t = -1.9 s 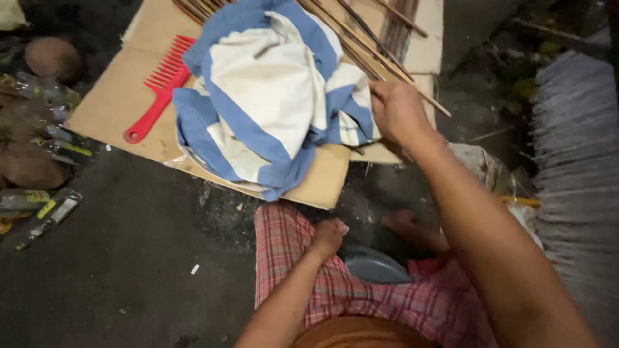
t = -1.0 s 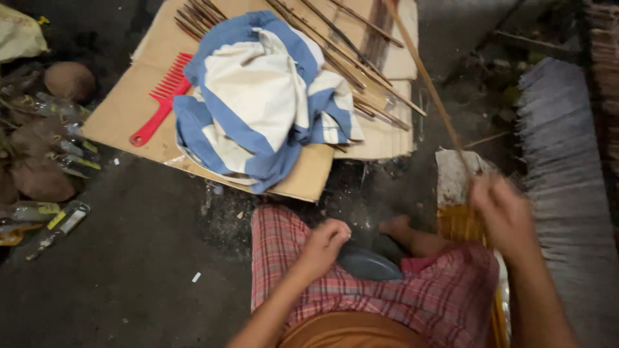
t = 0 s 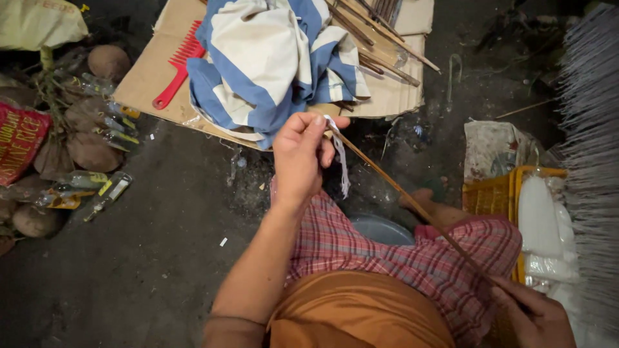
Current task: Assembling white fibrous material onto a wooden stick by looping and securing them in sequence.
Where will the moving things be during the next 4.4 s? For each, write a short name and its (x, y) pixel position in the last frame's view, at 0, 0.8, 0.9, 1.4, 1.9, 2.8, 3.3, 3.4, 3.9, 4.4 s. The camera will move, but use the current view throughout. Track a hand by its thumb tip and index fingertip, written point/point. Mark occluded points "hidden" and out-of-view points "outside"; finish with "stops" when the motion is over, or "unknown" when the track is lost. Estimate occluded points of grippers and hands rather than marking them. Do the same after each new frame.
long thin wooden stick: (414, 203) hidden hidden hidden outside (511, 142) (522, 147) (522, 146) (515, 149) (523, 153)
small bunch of white thread loops: (339, 155) outside outside outside outside (492, 231) (507, 238) (506, 239) (505, 239) (506, 248)
wooden stick loaded with a thick white thread fringe: hidden outside outside outside outside (405, 212) (412, 212) (414, 213) (416, 214) (416, 219)
left hand: (320, 116)/(323, 125) (427, 258)/(427, 258) (433, 263)/(431, 268) (441, 270)/(435, 269) (433, 268)/(434, 263) (380, 183)/(380, 160) (373, 169)/(371, 145) (365, 162)/(365, 139) (366, 165)/(365, 141) (396, 184)/(372, 142)
right hand: (496, 292)/(490, 276) outside outside outside outside (491, 260)/(487, 248) (499, 261)/(494, 248) (500, 263)/(496, 251) (501, 264)/(495, 254) (498, 271)/(494, 258)

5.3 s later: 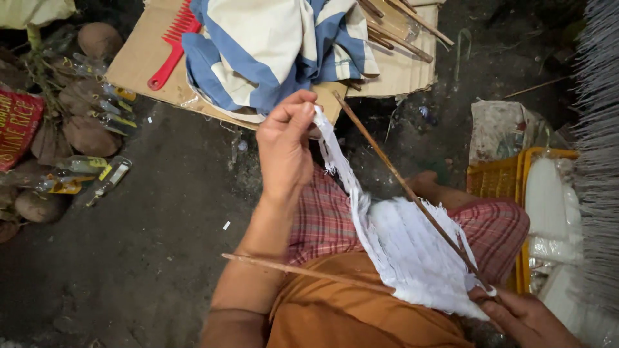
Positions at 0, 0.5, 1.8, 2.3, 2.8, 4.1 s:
long thin wooden stick: (411, 193) (410, 203) hidden hidden outside (450, 153)
small bunch of white thread loops: (469, 256) (472, 259) hidden hidden (506, 160) (433, 163)
wooden stick loaded with a thick white thread fringe: (418, 261) (419, 265) hidden (390, 4) (480, 28) (480, 28)
left hand: (311, 107)/(311, 113) (329, 104)/(331, 115) (405, 210)/(406, 206) (380, 168)/(383, 156) (437, 182)/(455, 170) (440, 164)/(392, 169)

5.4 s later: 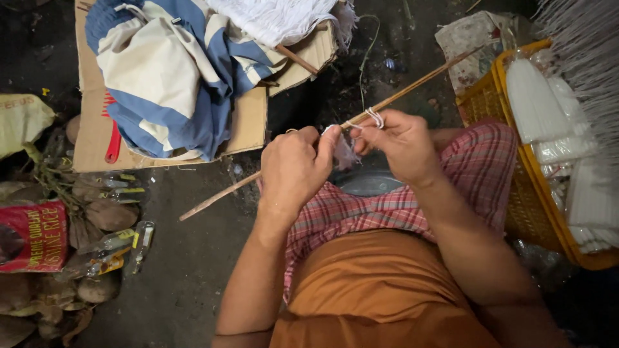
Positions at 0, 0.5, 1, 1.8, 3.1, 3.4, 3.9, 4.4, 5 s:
long thin wooden stick: (348, 124) (349, 124) (345, 124) (346, 122) (337, 132) (334, 138) (324, 135) (316, 139) (320, 143)
small bunch of white thread loops: (342, 143) (341, 141) (340, 140) (338, 140) (334, 144) (333, 143) (326, 143) (324, 147) (331, 148)
left hand: (337, 132)/(315, 153) (335, 131)/(318, 153) (340, 131)/(316, 153) (342, 132)/(314, 153) (346, 140)/(312, 157) (344, 140)/(314, 158) (326, 140)/(300, 156) (323, 141)/(300, 154) (330, 142)/(304, 159)
right hand: (361, 129)/(359, 126) (357, 127)/(355, 128) (366, 122)/(358, 130) (355, 135)/(355, 135) (355, 135)/(351, 136) (354, 136)/(351, 139) (387, 111)/(377, 114) (378, 119)/(373, 120) (405, 129)/(395, 138)

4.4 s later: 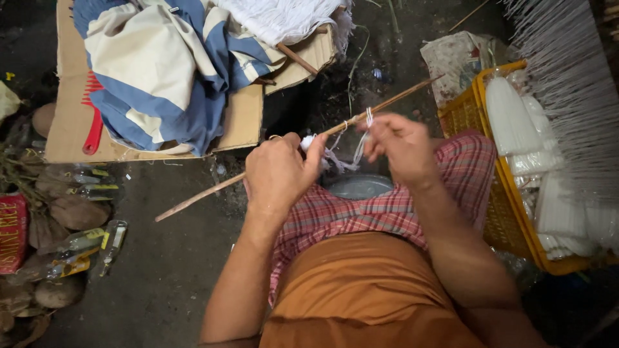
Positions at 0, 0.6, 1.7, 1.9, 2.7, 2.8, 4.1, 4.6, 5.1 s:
long thin wooden stick: (314, 138) (320, 142) (292, 120) (296, 130) (303, 140) (306, 143) (360, 119) stops
small bunch of white thread loops: (321, 147) (329, 148) (305, 140) (308, 144) (316, 144) (318, 144) (325, 151) (323, 149) (318, 149)
left hand: (322, 140)/(298, 152) (330, 142)/(302, 158) (305, 118)/(280, 141) (308, 128)/(285, 148) (320, 135)/(300, 150) (325, 137)/(304, 151) (314, 140)/(301, 158) (314, 139)/(299, 158) (321, 141)/(297, 161)
right hand: (375, 123)/(369, 124) (402, 134)/(393, 142) (385, 129)/(381, 137) (389, 123)/(393, 109) (375, 128)/(373, 112) (364, 127)/(358, 122) (343, 136)/(342, 134) stops

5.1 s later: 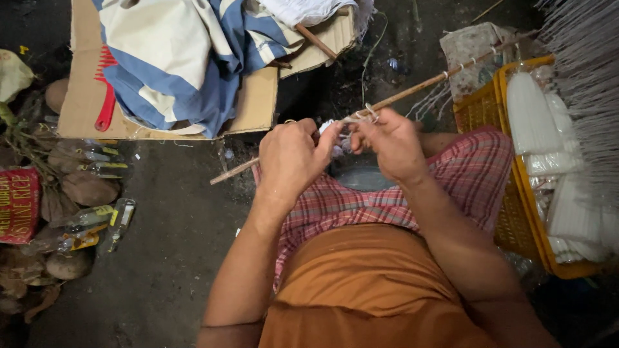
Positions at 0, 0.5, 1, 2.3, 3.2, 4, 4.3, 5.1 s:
long thin wooden stick: (379, 104) (380, 103) (372, 103) (387, 111) (385, 111) (374, 105) (361, 76) (360, 97)
small bunch of white thread loops: (333, 135) (340, 137) (334, 135) (336, 137) (335, 140) (321, 137) (312, 121) (324, 137)
left hand: (337, 126)/(311, 146) (334, 125)/(312, 144) (330, 128)/(310, 143) (339, 132)/(315, 146) (340, 130)/(315, 146) (327, 129)/(306, 143) (314, 103)/(293, 125) (323, 117)/(303, 132)
right hand: (361, 122)/(358, 120) (352, 127)/(351, 124) (368, 122)/(367, 116) (406, 126)/(398, 129) (406, 124)/(398, 129) (433, 106)/(426, 115) (407, 128)/(407, 136) (372, 118)/(376, 87)

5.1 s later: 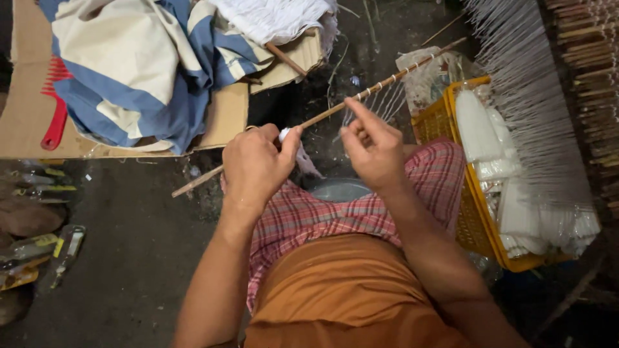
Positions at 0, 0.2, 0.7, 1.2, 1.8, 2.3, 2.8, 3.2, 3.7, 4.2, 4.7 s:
long thin wooden stick: (331, 111) (331, 114) (364, 104) (369, 111) (371, 112) (369, 109) (368, 105) (369, 106) (382, 111) (386, 105) (369, 81)
small bunch of white thread loops: (298, 150) (295, 144) (310, 148) (312, 149) (310, 152) (304, 146) (297, 142) (298, 142) (303, 144) (304, 147) (286, 138)
left hand: (297, 131)/(277, 146) (299, 133)/(281, 148) (301, 134)/(276, 153) (307, 137)/(288, 159) (308, 138)/(289, 159) (316, 140)/(287, 160) (311, 138)/(280, 156) (311, 138)/(282, 155) (319, 141)/(288, 158) (318, 143)/(290, 158) (299, 126)/(270, 147)
right hand: (343, 131)/(345, 102) (357, 123)/(365, 96) (351, 109)/(352, 117) (327, 136)/(325, 128) (319, 145)/(316, 132) (325, 141)/(325, 139) (341, 129)/(337, 131) (357, 120)/(356, 122) (363, 141)/(352, 142) (393, 124)/(390, 127) (368, 144)/(366, 150)

